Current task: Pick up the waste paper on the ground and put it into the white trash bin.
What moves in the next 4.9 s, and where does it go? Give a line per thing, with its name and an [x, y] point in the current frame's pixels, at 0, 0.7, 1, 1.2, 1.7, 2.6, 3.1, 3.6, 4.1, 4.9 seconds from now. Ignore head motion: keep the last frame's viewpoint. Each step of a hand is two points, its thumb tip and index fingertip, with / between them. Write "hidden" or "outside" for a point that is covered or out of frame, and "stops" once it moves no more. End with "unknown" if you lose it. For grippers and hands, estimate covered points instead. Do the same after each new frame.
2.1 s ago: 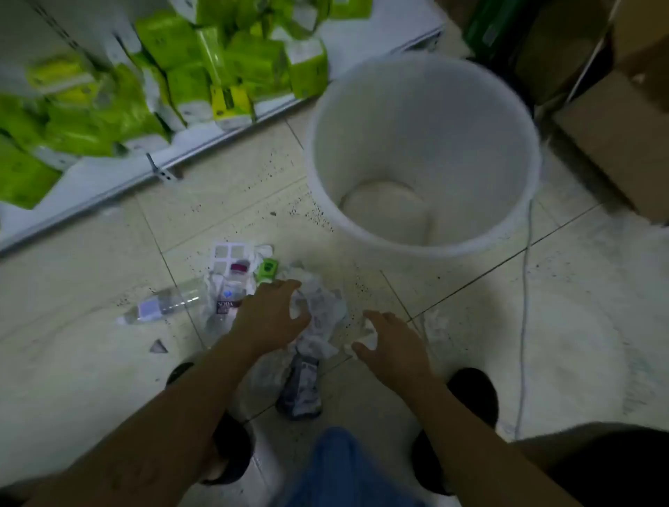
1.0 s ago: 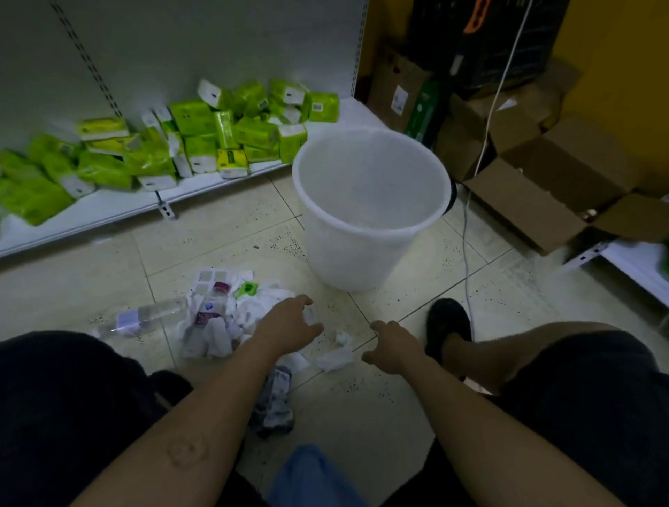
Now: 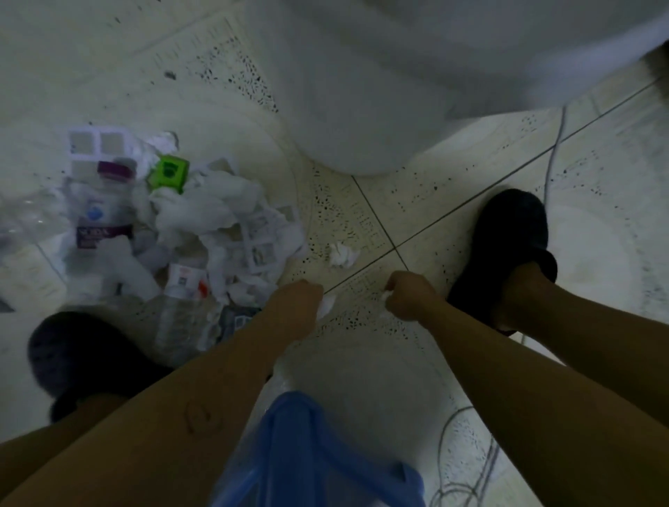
flat white paper scrap: [325, 306] [177, 73] outside outside [388, 4] hidden hidden hidden hidden hidden
small white tissue wad: [388, 298] hidden hidden outside hidden hidden hidden hidden hidden hidden
small white paper ball: [342, 254] [342, 254] [342, 254] [342, 254] [342, 254] [342, 254] [342, 254] [337, 255] [340, 226] hidden
clear bottle with red and white label: [182, 308] [182, 308] [182, 308] [182, 308] [182, 308] [182, 308] [183, 298] [184, 288] [166, 290] hidden

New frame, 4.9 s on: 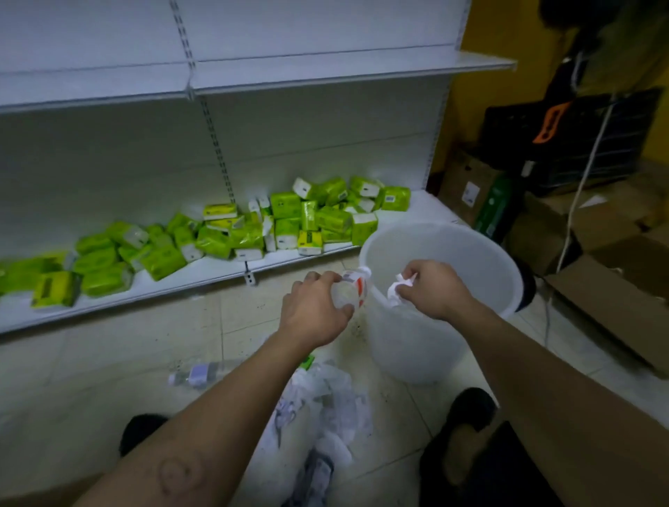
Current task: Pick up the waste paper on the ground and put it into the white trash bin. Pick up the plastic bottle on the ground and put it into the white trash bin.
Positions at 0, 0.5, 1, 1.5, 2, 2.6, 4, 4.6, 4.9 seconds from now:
small white paper ball: [400, 290] [443, 287] hidden hidden hidden hidden hidden hidden hidden
clear bottle with red and white label: [348, 292] [427, 275] hidden hidden hidden hidden hidden [416, 305] [416, 305]
clear bottle with white cap: [204, 374] [204, 374] [204, 374] [204, 374] [204, 374] [212, 368] [298, 256] [403, 254] hidden
soda bottle with purple cap: [264, 383] [264, 383] [264, 383] [264, 383] [264, 383] [265, 377] [342, 289] [457, 270] [440, 310]
left hand: [352, 302]/[339, 275] [420, 267]/[402, 248] [292, 309]/[278, 282] [157, 381]/[145, 358] [191, 399]/[183, 387] [204, 382]/[203, 356] [304, 270]/[274, 237] [424, 233]/[394, 249] [401, 251]/[372, 241]
right hand: [397, 288]/[402, 282] [440, 287]/[450, 261] [297, 304]/[306, 267] [228, 403]/[228, 361] [253, 400]/[259, 369] [246, 388]/[255, 371] [325, 295]/[326, 257] [457, 255]/[467, 233] [414, 260]/[422, 235]

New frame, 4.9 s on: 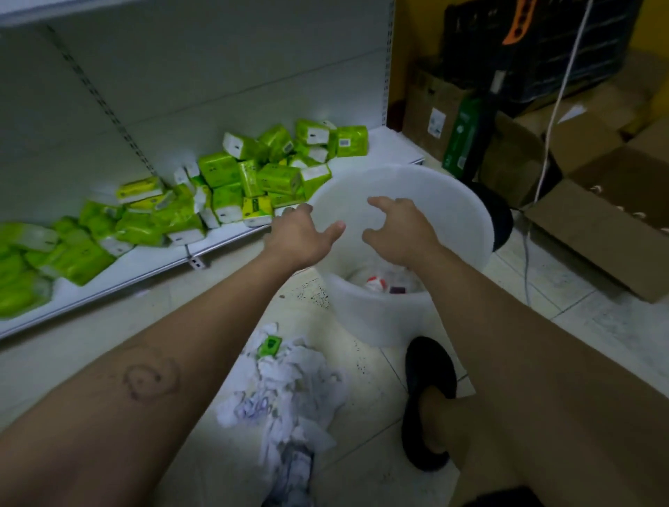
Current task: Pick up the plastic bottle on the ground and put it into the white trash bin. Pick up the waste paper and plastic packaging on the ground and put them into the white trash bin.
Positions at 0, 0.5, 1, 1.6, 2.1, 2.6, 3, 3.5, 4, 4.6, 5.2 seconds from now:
gray triangular scrap: hidden hidden hidden hidden hidden [188, 394] [170, 343] [267, 264] [385, 256] hidden hidden
small crumpled white tissue: [228, 413] [228, 413] [228, 413] [228, 413] [219, 411] [212, 405] [212, 331] [343, 235] [440, 259] hidden hidden
left hand: [342, 221]/[308, 210] [182, 343]/[162, 321] [157, 424]/[158, 403] [155, 453]/[154, 444] [197, 398]/[184, 410] [187, 388]/[179, 406] [168, 336]/[170, 348] [252, 262]/[262, 268] [380, 239]/[371, 229] [306, 323]/[301, 305] [259, 442]/[249, 425]
right hand: [361, 229]/[370, 193] [242, 367]/[238, 316] [232, 404]/[241, 368] [240, 419]/[249, 403] [228, 409]/[226, 398] [218, 400]/[222, 404] [208, 332]/[212, 322] [353, 241]/[351, 230] [442, 249]/[442, 217] [328, 341]/[324, 307] [286, 471]/[292, 460]

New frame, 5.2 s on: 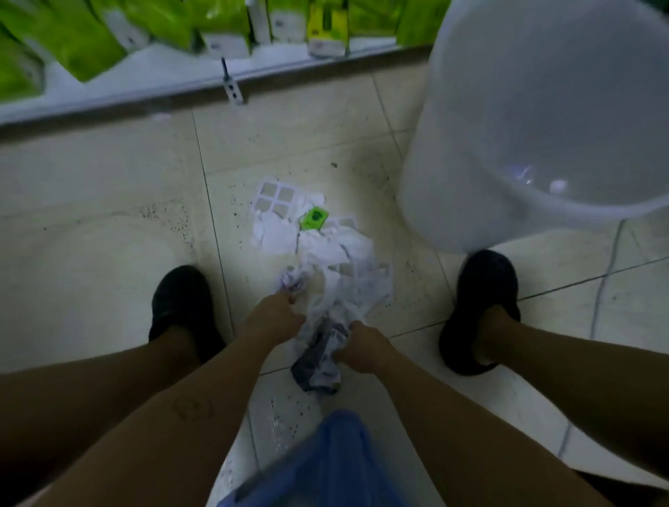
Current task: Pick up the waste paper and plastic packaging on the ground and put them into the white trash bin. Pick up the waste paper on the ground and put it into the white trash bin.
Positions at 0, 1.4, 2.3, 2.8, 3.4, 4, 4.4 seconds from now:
crumpled printed paper: [294, 280] [326, 255] [561, 75] hidden hidden hidden hidden
dark silver plastic wrapper: [320, 359] [402, 293] [617, 110] hidden hidden hidden hidden
crumpled white tissue: [309, 323] [309, 323] [309, 323] [309, 323] [309, 323] [309, 323] [306, 339]
left hand: [304, 315]/[291, 295] [333, 271]/[305, 278] [601, 85]/[558, 68] [579, 170]/[544, 120] [365, 298]/[337, 263] [320, 345]/[313, 327] [308, 345]/[303, 342]
right hand: [333, 349]/[338, 340] [436, 269]/[452, 278] outside [627, 203]/[661, 117] [450, 321]/[451, 263] [341, 347]/[349, 330] [347, 338]/[347, 332]

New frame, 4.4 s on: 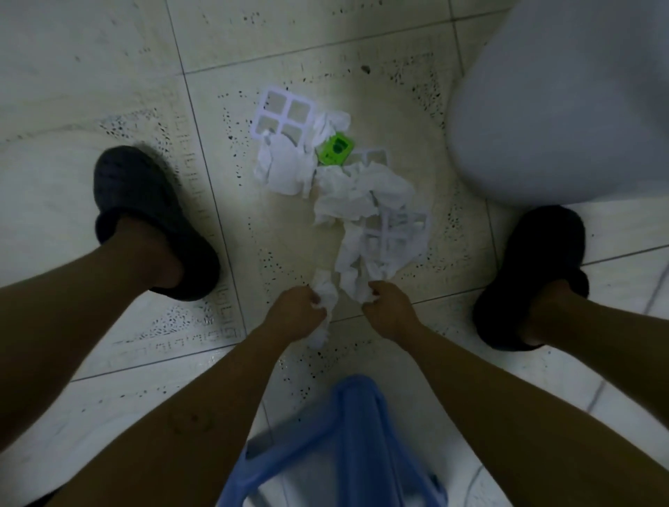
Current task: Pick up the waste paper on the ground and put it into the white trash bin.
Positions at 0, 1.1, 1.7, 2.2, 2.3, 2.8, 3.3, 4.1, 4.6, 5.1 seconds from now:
crumpled white tissue: [322, 303] [550, 99] outside hidden hidden hidden hidden hidden hidden hidden
folded white tissue: [361, 286] outside outside hidden hidden hidden hidden hidden hidden hidden
torn white tissue piece: hidden [317, 326] [317, 326] [317, 326] [317, 326] [317, 326] [317, 322] [304, 267] [336, 225] outside
twisted white tissue strip: hidden [345, 287] [345, 287] [345, 287] [345, 287] [345, 287] [345, 287] [354, 270] [440, 261] outside
left hand: [325, 310]/[318, 304] outside/[659, 108] outside [639, 237]/[580, 146] [530, 274]/[483, 197] [309, 367]/[293, 334] [333, 361]/[328, 326] [297, 270]/[302, 268] [345, 260]/[337, 229] unknown
right hand: [371, 305]/[370, 296] outside outside outside [621, 332]/[664, 180] [368, 358]/[379, 310] [342, 342]/[332, 307] [352, 290]/[353, 286] [458, 297]/[441, 266] unknown

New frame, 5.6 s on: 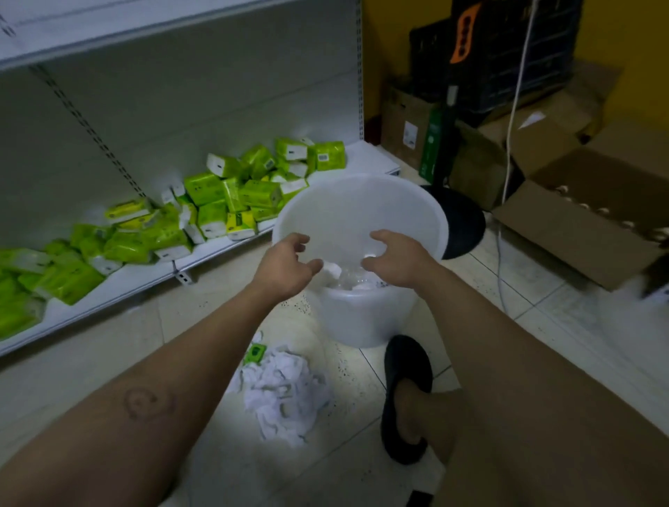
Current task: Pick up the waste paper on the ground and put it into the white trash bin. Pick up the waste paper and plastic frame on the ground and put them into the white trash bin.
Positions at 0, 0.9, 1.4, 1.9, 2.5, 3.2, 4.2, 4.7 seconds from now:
large crumpled white tissue: [267, 397] [267, 397] [265, 383] [272, 397] [243, 380] [249, 291] hidden hidden
white plastic grid frame: [303, 402] [303, 402] [303, 399] [301, 403] [280, 392] [313, 261] hidden hidden
left hand: [323, 260]/[307, 238] [244, 403]/[238, 390] [258, 391]/[256, 367] [254, 394]/[253, 389] [220, 369]/[220, 365] [228, 291]/[229, 289] [269, 305]/[258, 303] [272, 389]/[265, 380]
right hand: [361, 259]/[373, 229] [305, 387]/[315, 367] [299, 398]/[307, 396] [302, 406]/[303, 409] [277, 394]/[278, 390] [317, 251]/[316, 264] [312, 293]/[316, 282] [345, 378]/[351, 382]

